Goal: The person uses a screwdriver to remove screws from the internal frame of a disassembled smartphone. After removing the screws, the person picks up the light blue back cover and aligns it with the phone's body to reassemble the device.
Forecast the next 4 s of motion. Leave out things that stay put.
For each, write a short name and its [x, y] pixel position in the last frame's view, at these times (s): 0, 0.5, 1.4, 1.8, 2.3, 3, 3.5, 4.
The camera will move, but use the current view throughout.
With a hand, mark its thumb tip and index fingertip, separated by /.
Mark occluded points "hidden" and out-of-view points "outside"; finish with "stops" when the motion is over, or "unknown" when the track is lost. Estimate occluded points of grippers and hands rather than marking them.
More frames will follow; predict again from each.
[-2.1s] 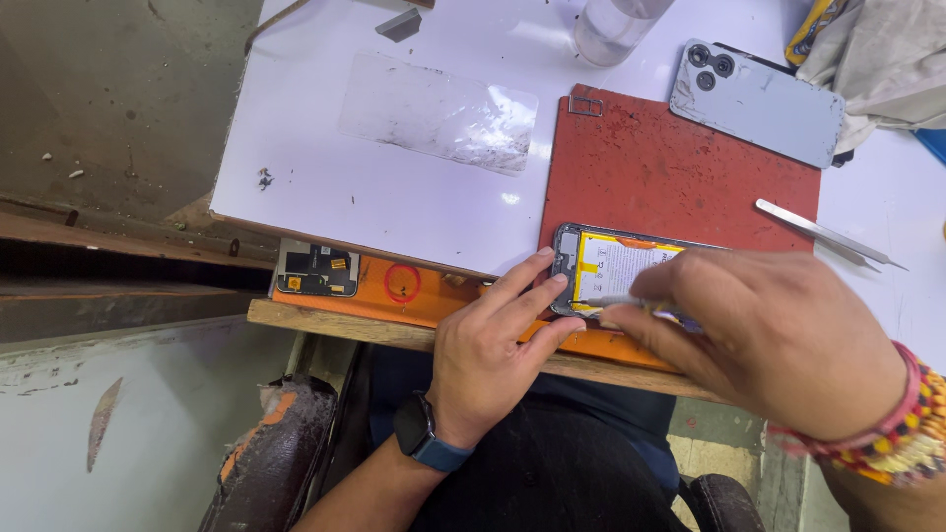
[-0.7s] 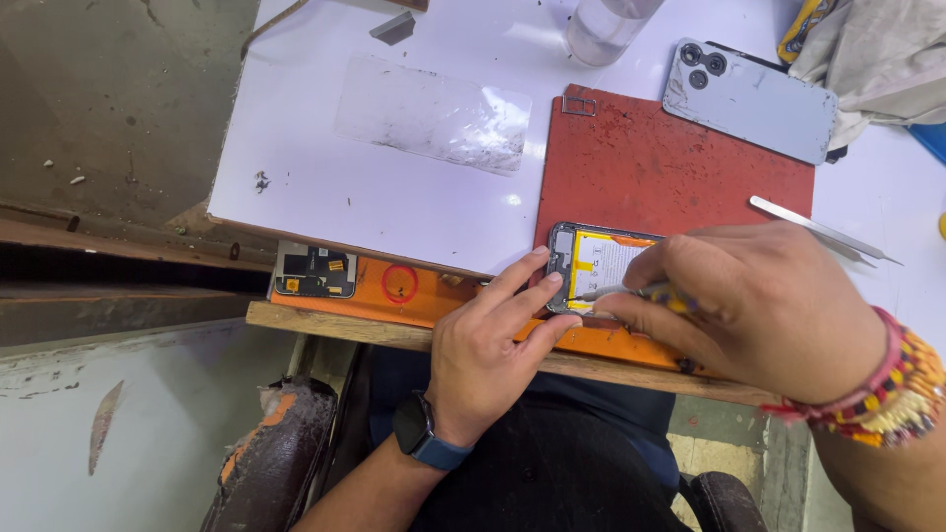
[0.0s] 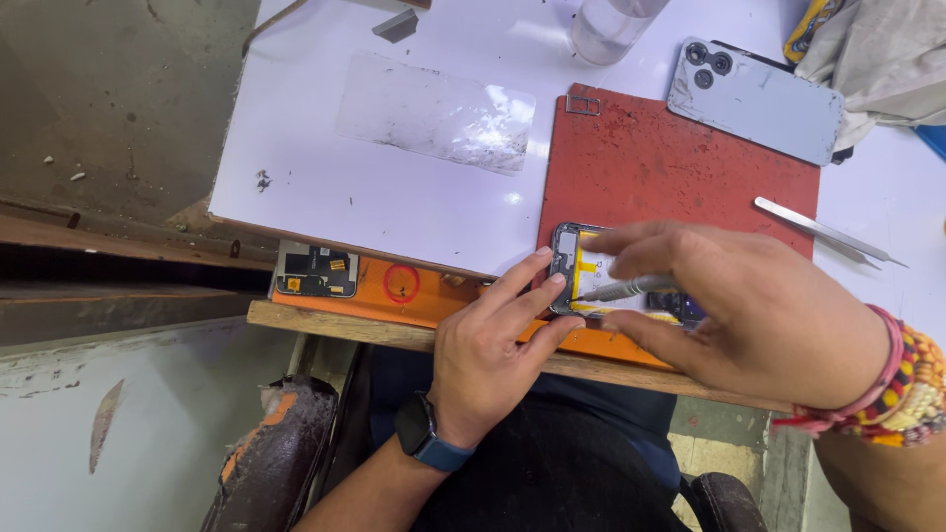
grey precision screwdriver: [643, 287] [725, 107] [698, 316] [703, 323] [700, 326] [860, 331] [851, 328] [841, 325]
left hand: [576, 326]/[559, 281] [581, 325]/[560, 280] [586, 333]/[578, 305] [579, 335]/[580, 315] [584, 331]/[581, 309] [686, 355]/[694, 314] [692, 341]/[689, 306] [692, 341]/[689, 306]
right hand: [626, 339]/[639, 281] [692, 117]/[751, 84] [697, 329]/[737, 293] [703, 338]/[742, 301] [697, 340]/[733, 304] [835, 341]/[890, 305] [826, 340]/[869, 301] [810, 334]/[849, 307]

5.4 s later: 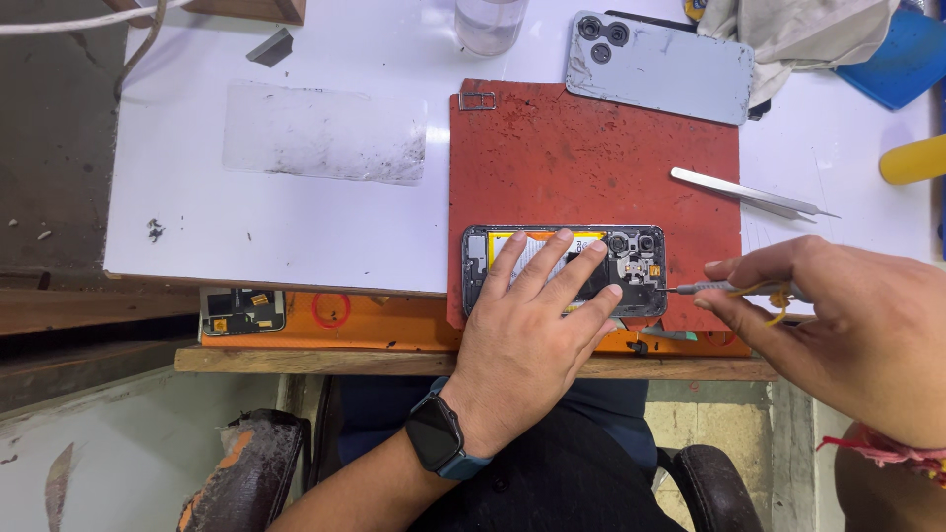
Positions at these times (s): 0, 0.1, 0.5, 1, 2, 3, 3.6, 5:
grey precision screwdriver: [742, 288] [740, 279] [650, 118] [522, 44] [576, 282] [559, 321] [524, 316] [511, 306]
left hand: [612, 330]/[612, 295] [606, 330]/[612, 294] [500, 346]/[504, 317] [476, 347]/[479, 317] [471, 327]/[465, 296] [504, 348]/[453, 257] [502, 342]/[454, 261] [499, 335]/[444, 262]
right hand: [705, 292]/[738, 277] [702, 299]/[730, 263] [642, 126]/[686, 106] [520, 44]/[542, 36] [584, 279]/[614, 262] [567, 330]/[577, 309] [515, 327]/[529, 306] [493, 341]/[499, 294]

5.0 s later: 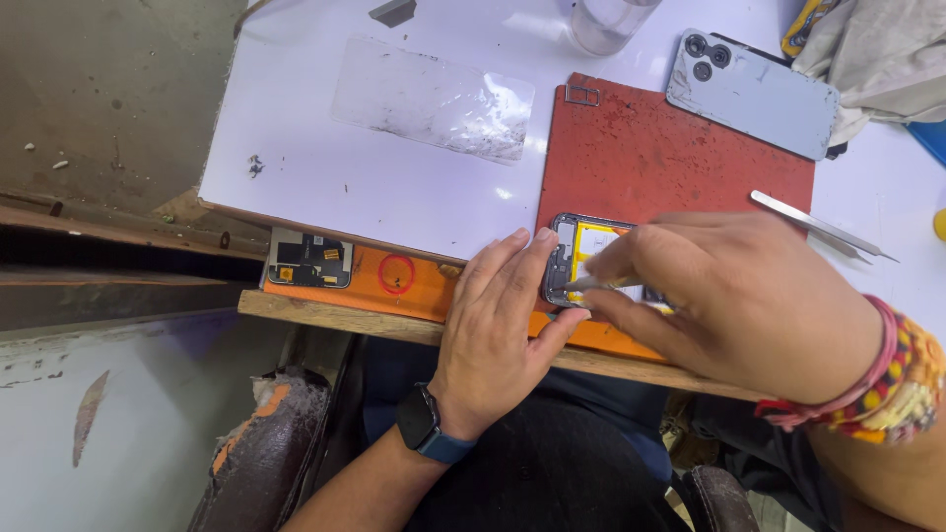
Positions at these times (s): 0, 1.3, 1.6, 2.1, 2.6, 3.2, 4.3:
grey precision screwdriver: [621, 282] [643, 266] [675, 211] outside [619, 4] [666, 259] [662, 285]
left hand: [580, 314]/[546, 232] [584, 314]/[549, 229] [583, 315]/[543, 228] [581, 316]/[543, 230] [583, 318]/[542, 228] [555, 284]/[548, 251] [555, 293]/[557, 271]
right hand: [596, 314]/[609, 269] [618, 301]/[618, 262] [653, 237]/[668, 210] [604, 11]/outside [616, 6]/[629, 4] [679, 254]/[704, 248] [659, 294]/[693, 280]

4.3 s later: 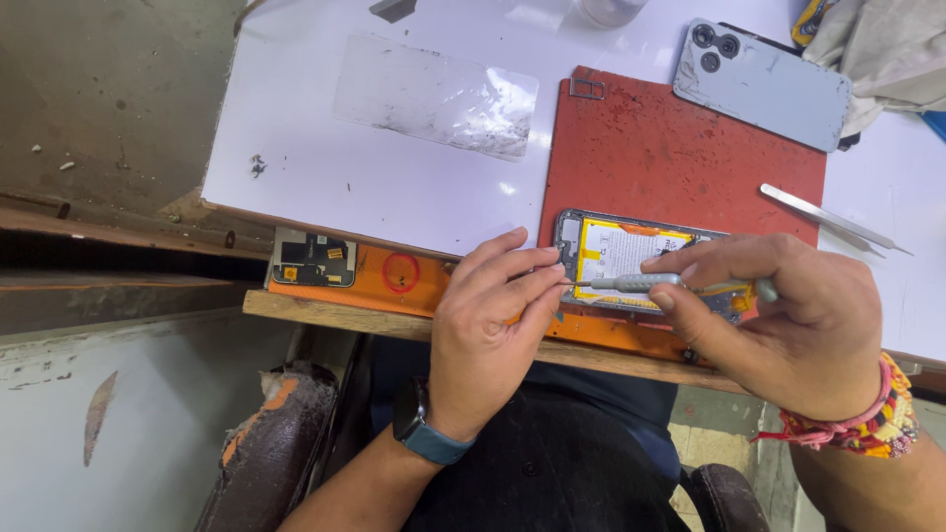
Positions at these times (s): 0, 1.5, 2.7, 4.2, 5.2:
grey precision screwdriver: [668, 282] [803, 314] [815, 298] [802, 303] [840, 100]
left hand: [560, 290]/[562, 268] [597, 304]/[581, 253] stops
right hand: [665, 292]/[700, 277] [793, 326]/[821, 305] [776, 318]/[803, 263] [771, 314]/[793, 282] [761, 160]/[818, 52]

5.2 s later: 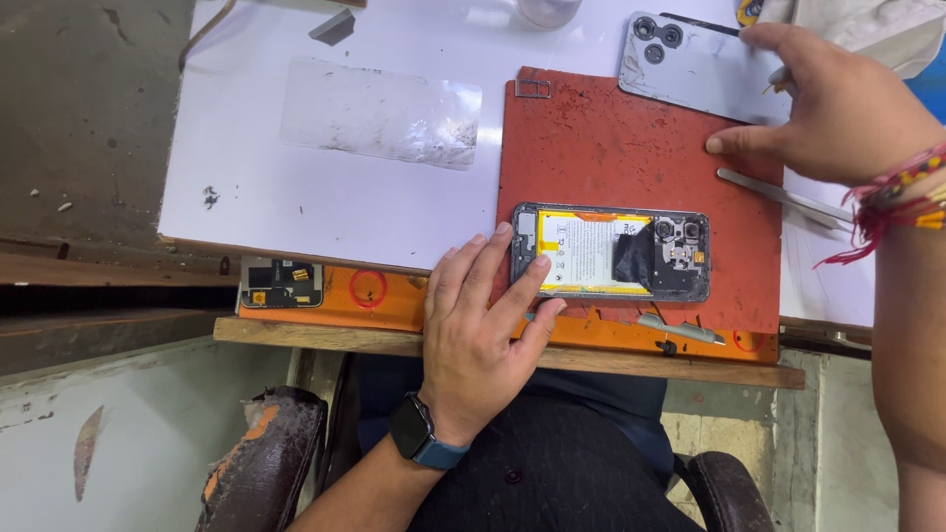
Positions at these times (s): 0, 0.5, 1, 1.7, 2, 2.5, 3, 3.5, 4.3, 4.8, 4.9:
grey precision screwdriver: [783, 78] [887, 65] [714, 327] [716, 381] [738, 352] [782, 304] hidden hidden hidden [770, 292] [767, 290]
light blue phone back cover: [707, 68] [783, 33] [625, 290] [599, 380] [604, 331] [613, 249] [603, 247] [601, 251] [592, 251] [599, 239] [595, 248]
left hand: [557, 308]/[542, 258] [552, 307]/[542, 255] [579, 346]/[566, 288] [598, 385]/[595, 341] [613, 403]/[633, 327] [603, 316]/[632, 257] [611, 310]/[625, 250] [613, 311]/[624, 258] [626, 294]/[642, 260] [627, 305]/[644, 260] [627, 308]/[641, 265]
right hand: [715, 145]/[757, 33] [854, 57]/[852, 46] [671, 328]/[668, 325] [672, 375]/[662, 351] [688, 342]/[679, 317] [715, 296]/[756, 250] [661, 333]/[683, 246] [664, 332]/[674, 256] [692, 328]/[686, 279] [737, 298]/[715, 237] [720, 312]/[696, 251]

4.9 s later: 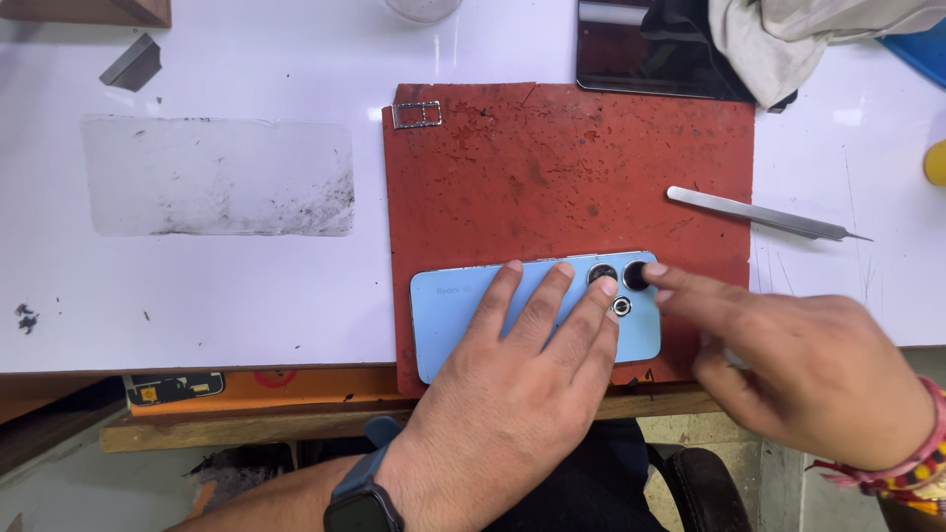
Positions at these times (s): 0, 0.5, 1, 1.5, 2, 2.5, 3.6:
grey precision screwdriver: [761, 339] [746, 326] [731, 313] [760, 345] [780, 366] hidden [733, 241]
light blue phone back cover: [537, 315] [541, 313] [561, 328] [591, 355] [600, 364] [608, 344] [523, 313]
smartphone body with yellow-edged battery: hidden hidden [561, 334] [591, 336] [600, 352] [608, 337] [525, 314]
left hand: [584, 380]/[600, 321] [593, 382]/[589, 333] [516, 385]/[478, 285] [490, 378]/[480, 314] [490, 385]/[508, 353] [503, 357]/[504, 314] [410, 371]/[412, 319]
right hand: [704, 355]/[672, 287] [665, 349]/[652, 287] [652, 370]/[667, 256] [679, 360]/[686, 311] [688, 354]/[704, 312] [561, 382]/[541, 349] [721, 244]/[720, 190]

